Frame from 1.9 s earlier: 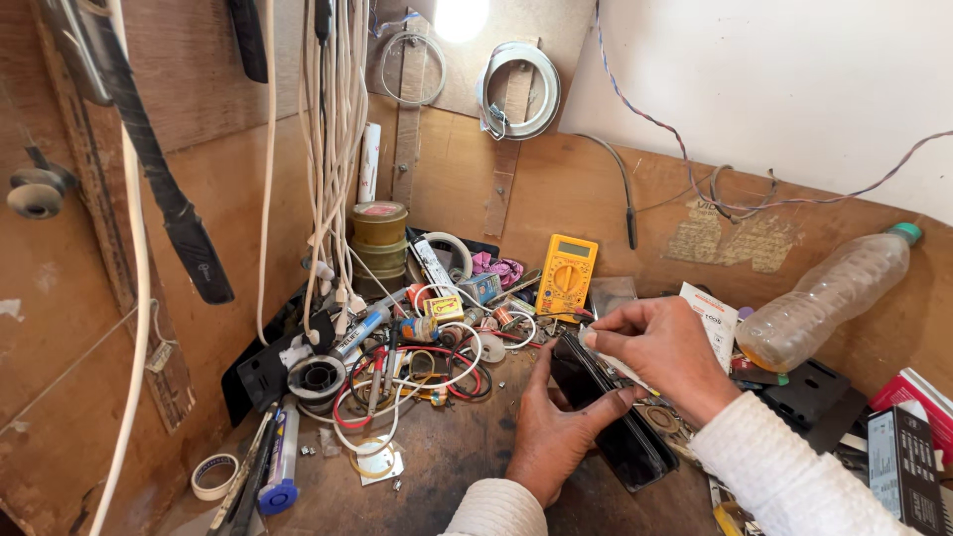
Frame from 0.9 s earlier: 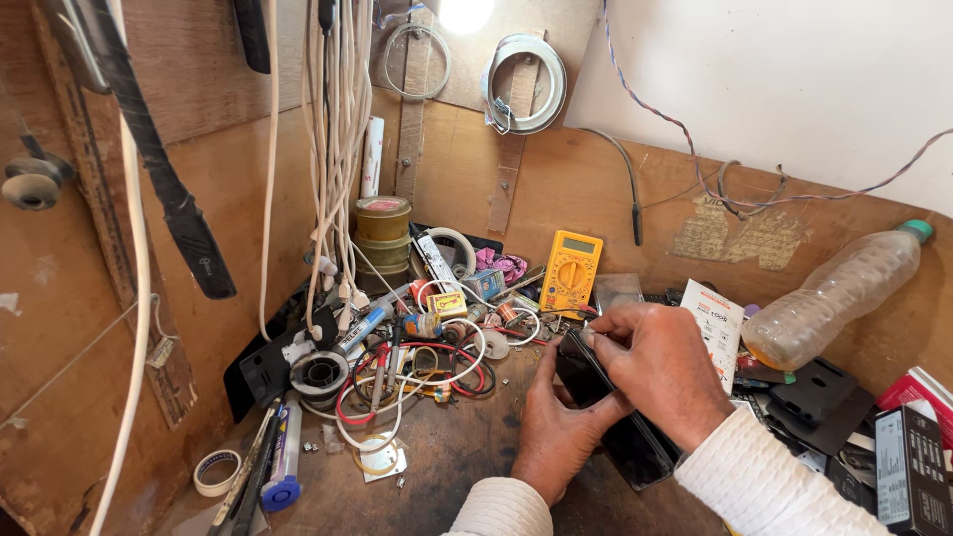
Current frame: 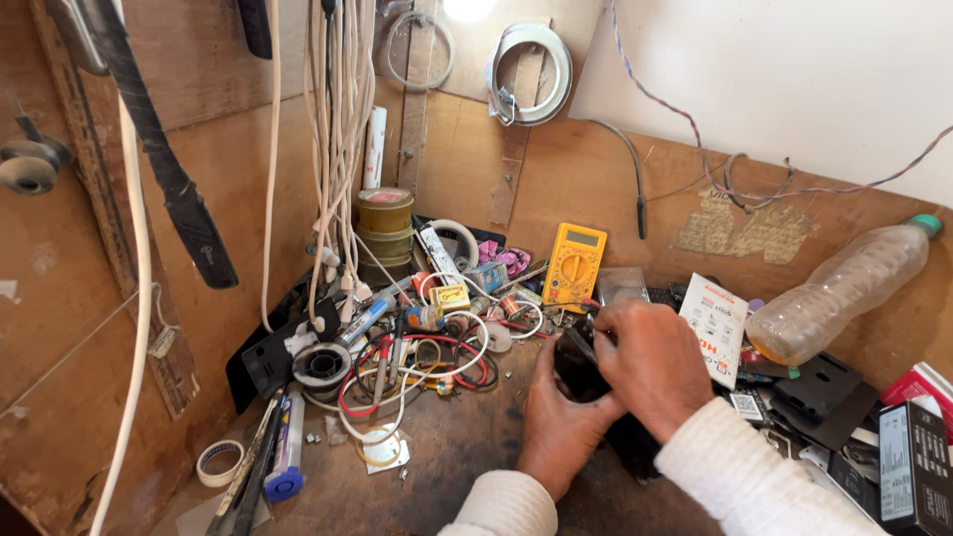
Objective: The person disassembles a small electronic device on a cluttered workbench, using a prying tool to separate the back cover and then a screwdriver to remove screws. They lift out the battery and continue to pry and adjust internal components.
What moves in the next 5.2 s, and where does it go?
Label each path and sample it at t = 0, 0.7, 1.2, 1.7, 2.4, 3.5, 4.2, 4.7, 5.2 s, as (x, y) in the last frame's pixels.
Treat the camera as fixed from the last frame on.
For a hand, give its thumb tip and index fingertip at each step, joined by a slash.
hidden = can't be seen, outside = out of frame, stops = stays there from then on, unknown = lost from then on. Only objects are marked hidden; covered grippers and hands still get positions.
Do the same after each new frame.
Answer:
smartphone body: (605, 405) (607, 409) (601, 406) (569, 411) stops
black phone back cover: (612, 395) (622, 396) (623, 391) (637, 399) (679, 379) (629, 393) (646, 382) (641, 383) (649, 397)
blue and white prying knife: hidden (665, 381) (661, 401) (687, 397) (732, 384) (674, 406) (707, 372) (669, 432) (673, 416)
left hand: (637, 386)/(581, 333) (624, 387)/(561, 332) (611, 386)/(548, 334) (539, 350)/(578, 362) (584, 385)/(586, 355) (583, 385)/(587, 362) (586, 388)/(591, 363) (542, 347)/(567, 354) (520, 339)/(559, 356)
right hand: (603, 339)/(601, 330) (624, 379)/(648, 397) (629, 395)/(639, 419) (658, 392)/(662, 409) (711, 374)/(710, 386) (647, 414)/(674, 405) (683, 386)/(703, 372) (626, 454)/(652, 425) (657, 428)/(674, 408)

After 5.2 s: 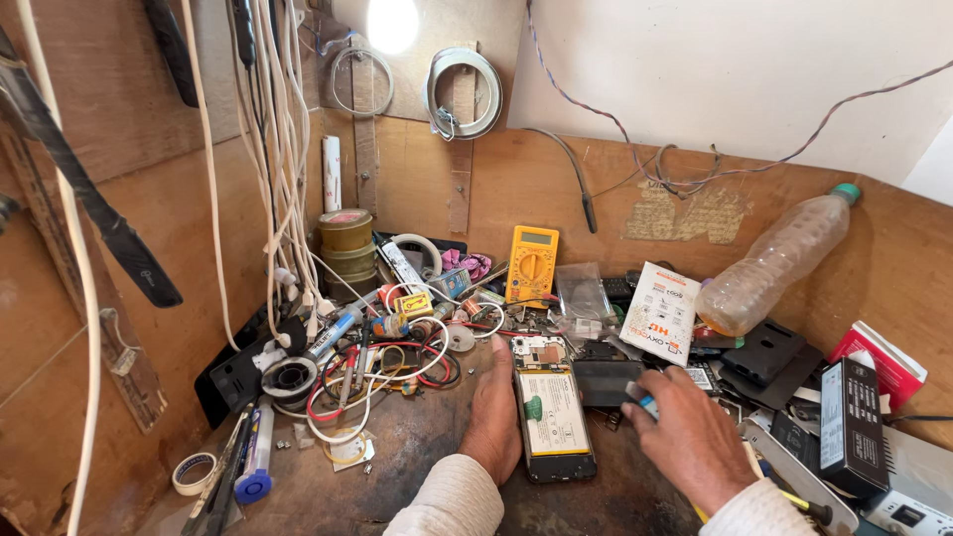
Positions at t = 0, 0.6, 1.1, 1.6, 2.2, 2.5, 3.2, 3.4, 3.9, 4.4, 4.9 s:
smartphone body: (552, 408) (555, 415) (558, 414) (561, 414) (564, 418) (566, 419) (568, 420) (567, 421) (567, 419) stops
black phone back cover: (618, 383) (616, 386) (598, 379) stops
phone battery with yellow edges: (552, 412) (558, 418) (560, 419) (563, 419) (567, 422) (568, 425) (569, 425) (569, 425) (569, 423) (562, 420) (570, 414)
blue and white prying knife: (643, 399) (657, 369) (648, 387) hidden hidden hidden hidden hidden hidden (662, 399) (662, 399)
left hand: (492, 341)/(533, 354) (509, 348)/(543, 355) (557, 391)/(557, 356) (561, 389)/(558, 357) (556, 388)/(558, 364) (538, 369)/(554, 364) (526, 362)/(554, 360) (527, 361)/(555, 361) (525, 361)/(552, 358) (528, 362)/(552, 359) (525, 361)/(545, 353)
right hand: (630, 412)/(645, 392) (639, 381)/(658, 365) (631, 389)/(650, 369) (590, 399)/(602, 382) (593, 381)/(583, 367) (591, 383)/(579, 368) (586, 376)/(573, 366) (582, 370)/(574, 367) (597, 370)/(592, 362) (550, 414)/(561, 419) (558, 405)/(567, 415)

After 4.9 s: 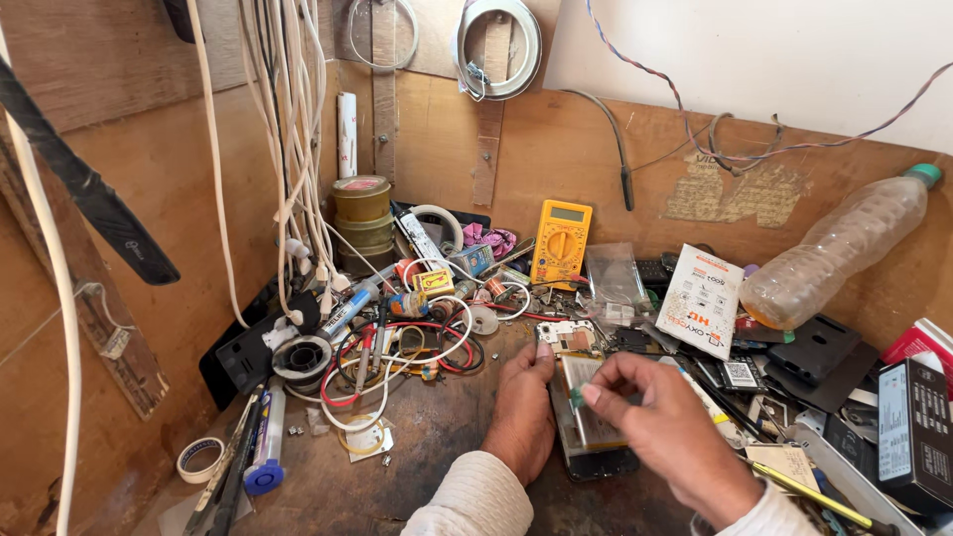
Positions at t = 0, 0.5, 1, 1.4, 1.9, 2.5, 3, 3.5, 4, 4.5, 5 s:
black phone back cover: (642, 375) (642, 375) (642, 375) (642, 375) (642, 375) (642, 375) (642, 375) (642, 375) (645, 395) (642, 398) (641, 378)
phone battery with yellow edges: (594, 402) (629, 394) (639, 401) (643, 405) (654, 415) (671, 410) (717, 389) (677, 377) (641, 366) (649, 365) (643, 353)
left hand: (546, 344)/(567, 336) (546, 344)/(569, 340) (543, 348)/(567, 345) (542, 349)/(566, 342) (542, 349)/(564, 341) (542, 347)/(565, 344) (552, 351)/(571, 344) (553, 351)/(571, 344) (557, 349)/(572, 344) (527, 333)/(566, 339) (521, 331)/(562, 336)
right hand: (581, 393)/(590, 403) (682, 378)/(663, 380) (647, 409)/(641, 399) (653, 400)/(639, 385) (645, 409)/(652, 373) (672, 392)/(660, 378) (714, 370)/(706, 364) (671, 344)/(659, 322) (629, 391)/(635, 357) (639, 431)/(630, 374) (636, 396)/(643, 371)

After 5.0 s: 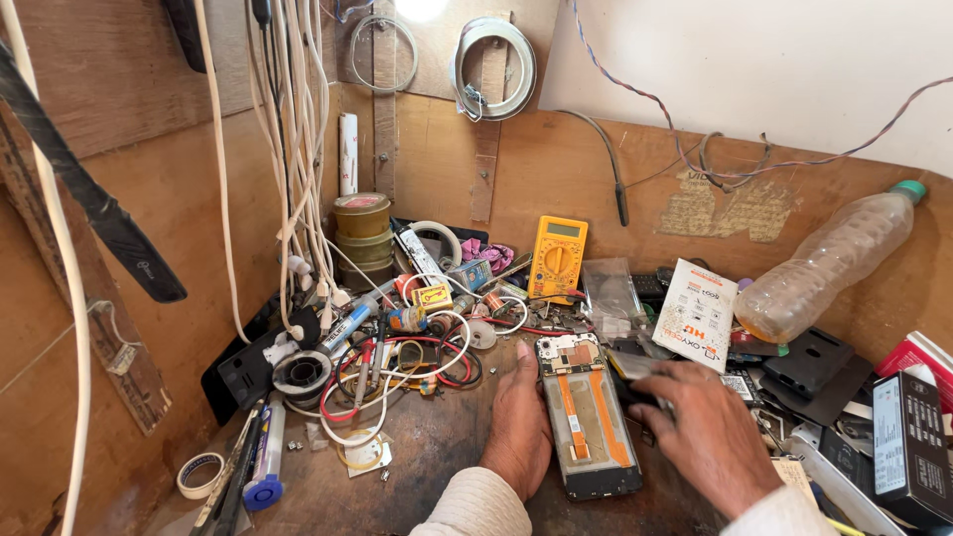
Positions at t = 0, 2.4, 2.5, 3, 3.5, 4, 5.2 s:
smartphone body: (588, 417) (527, 416) (526, 416) (541, 423) (540, 417) (540, 426) (524, 414)
black phone back cover: (637, 392) (610, 358) stops
left hand: (519, 345)/(560, 349) (520, 394)/(517, 359) (518, 393)/(514, 359) (518, 396)/(502, 376) (518, 392)/(514, 369) (519, 380)/(510, 368) (534, 453)/(516, 394)

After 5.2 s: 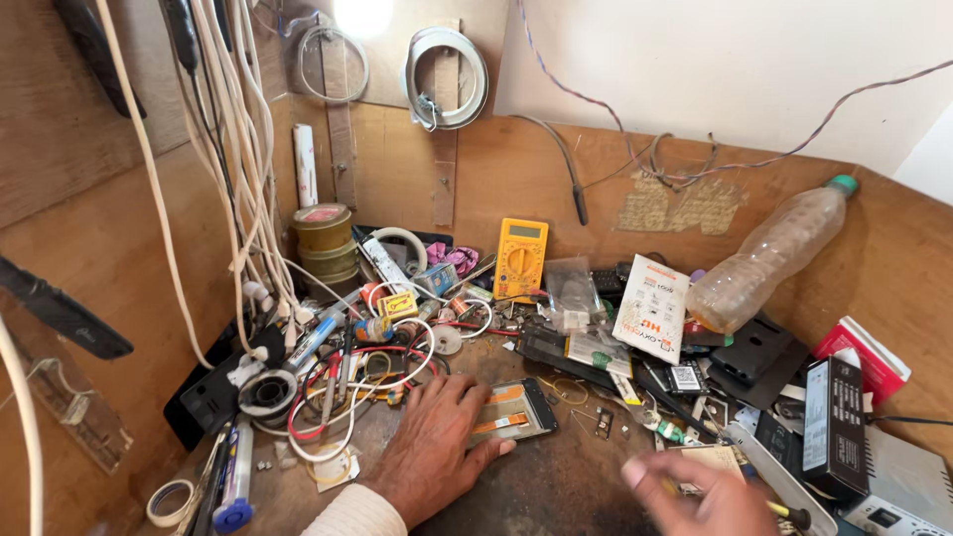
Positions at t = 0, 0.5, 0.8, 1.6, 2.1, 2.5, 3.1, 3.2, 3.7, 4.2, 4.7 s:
yellow precision screwdriver: (774, 508) (774, 508) (774, 508) (774, 508) (774, 508) (774, 508) (774, 508) (774, 508) (774, 508) (733, 489) (703, 475)
bunch of long dark hand tools: (207, 482) (207, 482) (207, 482) (207, 482) (222, 456) hidden hidden hidden (226, 395) (214, 442) (214, 442)
left hand: (504, 447)/(486, 391) (507, 440)/(485, 383) (511, 438)/(487, 383) (430, 419)/(423, 405) (264, 511)/(245, 435) (187, 516)/(203, 432) (179, 485)/(229, 409) (179, 477)/(231, 393) (234, 415)/(244, 376) (514, 426)/(507, 369) (501, 432)/(493, 378)
right hand: (633, 474)/(646, 474) (673, 393)/(679, 387) (678, 366)/(690, 361) (591, 482)/(599, 457) (574, 495)/(589, 471) (556, 505)/(568, 480) (567, 499)/(579, 467) (569, 496)/(583, 464) (568, 498)/(583, 463) (669, 449)/(682, 431) (720, 483)/(729, 474)

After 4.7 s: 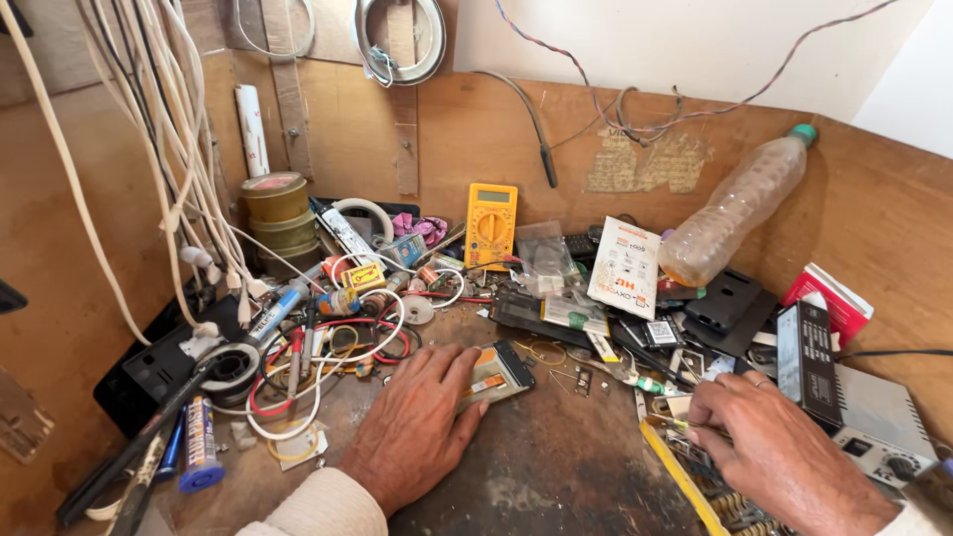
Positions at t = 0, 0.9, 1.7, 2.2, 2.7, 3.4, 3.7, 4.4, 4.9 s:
yellow precision screwdriver: (685, 426) (663, 387) (861, 409) (835, 420) (909, 448) (943, 448) (913, 447) (653, 369) (595, 368)
left hand: (480, 405)/(469, 351) (472, 419)/(455, 354) (458, 425)/(449, 365) (457, 425)/(443, 369) (465, 418)/(453, 362) (463, 418)/(453, 361) (464, 417)/(453, 361) (484, 418)/(462, 345) (486, 433)/(475, 342)
right hand: (700, 439)/(708, 429) (654, 403)/(653, 363) (848, 458)/(859, 424) (846, 460)/(861, 444) (896, 484)/(941, 485) (935, 469)/outside (891, 466)/(932, 480) (676, 402)/(660, 358) (606, 384)/(586, 346)

